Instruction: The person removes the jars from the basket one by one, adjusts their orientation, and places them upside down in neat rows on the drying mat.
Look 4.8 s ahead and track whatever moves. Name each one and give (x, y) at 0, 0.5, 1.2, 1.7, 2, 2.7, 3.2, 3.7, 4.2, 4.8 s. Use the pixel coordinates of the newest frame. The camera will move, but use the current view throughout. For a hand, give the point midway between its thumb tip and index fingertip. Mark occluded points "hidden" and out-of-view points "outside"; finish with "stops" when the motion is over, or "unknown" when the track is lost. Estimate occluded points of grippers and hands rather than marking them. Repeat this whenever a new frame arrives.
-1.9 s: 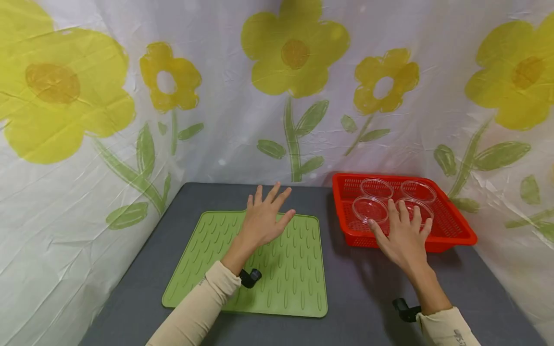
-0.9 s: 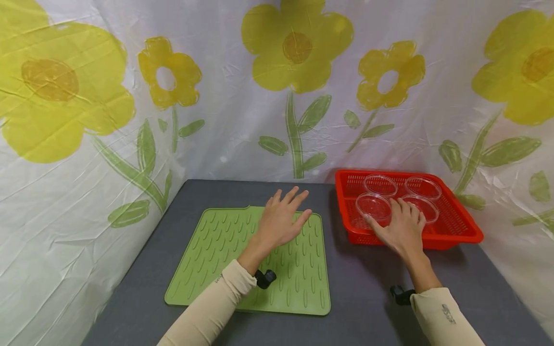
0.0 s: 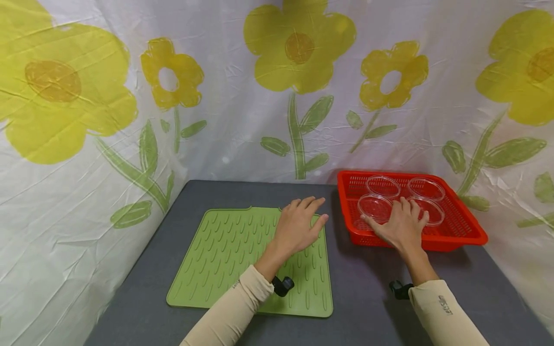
clear plastic jar: (371, 214) (370, 214) (374, 210) (377, 207) (378, 203) (375, 202) (369, 202) (345, 221) (331, 231) (326, 233)
left hand: (320, 208) (319, 208) (320, 208) (321, 207) (320, 206) (318, 204) (317, 205) (319, 217) (320, 225) (317, 227)
right hand: (373, 209) (373, 208) (377, 203) (379, 198) (382, 195) (378, 193) (369, 193) (344, 211) (330, 221) (326, 224)

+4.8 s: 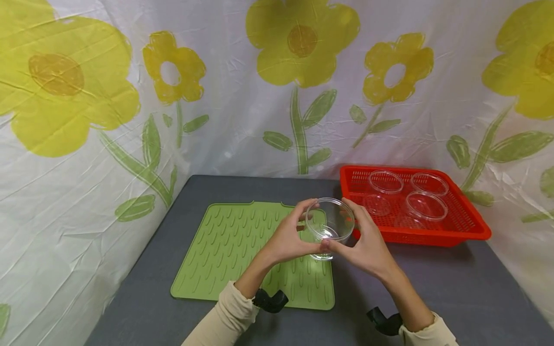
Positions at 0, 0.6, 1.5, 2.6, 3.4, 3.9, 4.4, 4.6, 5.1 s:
clear plastic jar: (328, 228) (316, 223) (317, 224) (314, 233) (314, 233) (317, 226) stops
left hand: (319, 222) (306, 218) (304, 217) (310, 218) (308, 221) (294, 212) (291, 212) (289, 211) (301, 223)
right hand: (328, 219) (323, 224) (320, 228) (314, 236) (317, 235) (331, 225) (329, 223) (327, 222) (323, 221)

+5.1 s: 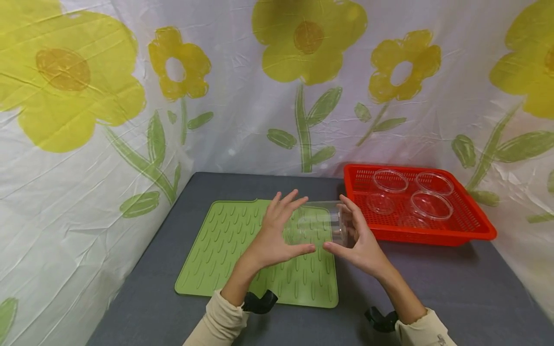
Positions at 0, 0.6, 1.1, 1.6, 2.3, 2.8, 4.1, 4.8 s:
clear plastic jar: (320, 224) (318, 227) (317, 225) (313, 223) (308, 223) (306, 220) (277, 207) (269, 207)
left hand: (306, 221) (308, 230) (306, 227) (302, 226) (248, 211) (220, 221) (208, 234) (208, 234)
right hand: (328, 220) (321, 223) (327, 219) (321, 221) (318, 220) (314, 217) (280, 201) (271, 200)

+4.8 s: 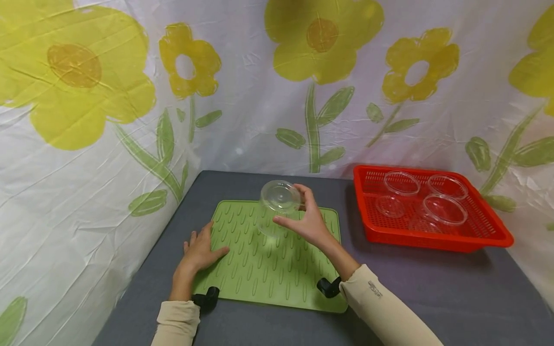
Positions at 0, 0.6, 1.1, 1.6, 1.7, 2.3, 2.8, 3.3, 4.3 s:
clear plastic jar: (279, 209) (265, 208) (247, 212) (235, 211) stops
right hand: (280, 201) (264, 198) (247, 200) (235, 199) (235, 198) (232, 200) (232, 200) (235, 201) (262, 207)

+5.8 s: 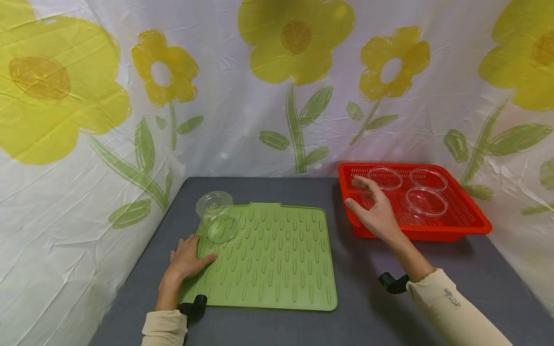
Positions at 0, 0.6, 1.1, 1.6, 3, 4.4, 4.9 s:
right hand: (344, 189) (398, 180) (418, 183) (424, 187) (423, 200) (421, 192) (420, 188)

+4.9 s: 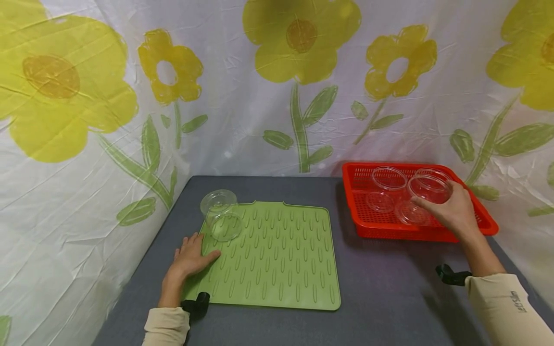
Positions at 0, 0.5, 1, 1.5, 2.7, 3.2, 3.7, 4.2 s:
clear plastic jar: (423, 200) (424, 197) (419, 195) (412, 191) (357, 211) (338, 221) (327, 227) (323, 227)
left hand: (206, 241) (190, 225) (186, 202) (209, 196) (291, 207) (311, 216) (317, 221) (314, 221)
right hand: (425, 188) (427, 185) (421, 181) (412, 178) (354, 200) (333, 211) (323, 218) (320, 217)

